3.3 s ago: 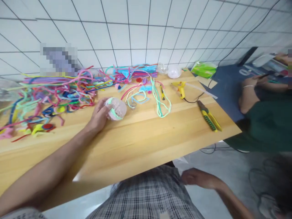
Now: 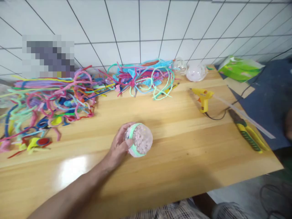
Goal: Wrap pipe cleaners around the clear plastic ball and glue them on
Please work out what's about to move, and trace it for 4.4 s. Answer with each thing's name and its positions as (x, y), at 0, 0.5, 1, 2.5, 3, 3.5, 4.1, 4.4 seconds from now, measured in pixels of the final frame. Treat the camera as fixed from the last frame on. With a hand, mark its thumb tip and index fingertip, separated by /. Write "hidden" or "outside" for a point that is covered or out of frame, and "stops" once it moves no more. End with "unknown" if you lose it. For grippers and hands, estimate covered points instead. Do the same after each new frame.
clear plastic ball wrapped with pipe cleaners: (139, 140) (143, 137) (159, 79) hidden (137, 109) stops
yellow hot glue gun: (203, 97) (203, 97) (204, 91) (154, 126) stops
left hand: (129, 139)/(132, 125) (141, 137)/(140, 122) (166, 64)/(158, 72) unknown

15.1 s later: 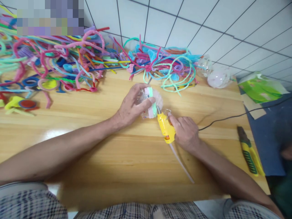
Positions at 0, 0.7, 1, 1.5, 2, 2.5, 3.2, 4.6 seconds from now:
yellow hot glue gun: (167, 128) (166, 127) (167, 128) (165, 128) (166, 128) (165, 128) (165, 125) (182, 119)
left hand: (153, 100)/(150, 90) (153, 101)/(150, 90) (154, 101)/(150, 90) (154, 101)/(151, 90) (153, 101)/(150, 90) (152, 100)/(149, 89) (152, 100)/(149, 88) (154, 113)/(155, 90)
right hand: (175, 122)/(166, 114) (175, 123)/(166, 115) (176, 124)/(166, 113) (176, 124)/(166, 114) (175, 124)/(167, 116) (174, 124)/(165, 116) (171, 122)/(166, 116) (176, 124)/(169, 121)

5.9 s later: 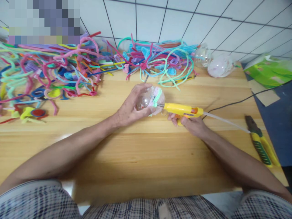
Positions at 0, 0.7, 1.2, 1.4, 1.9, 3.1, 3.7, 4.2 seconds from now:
left hand: (154, 111)/(152, 87) (154, 110)/(151, 86) (154, 114)/(150, 85) (154, 113)/(151, 86) (155, 109)/(148, 88) (155, 110)/(153, 90) (154, 109)/(152, 89) (151, 103)/(149, 82)
right hand: (181, 119)/(171, 120) (179, 117)/(173, 120) (180, 114)/(174, 119) (180, 115)/(174, 119) (179, 116)/(173, 118) (178, 118)/(171, 118) (179, 116)/(172, 118) (172, 119)/(174, 113)

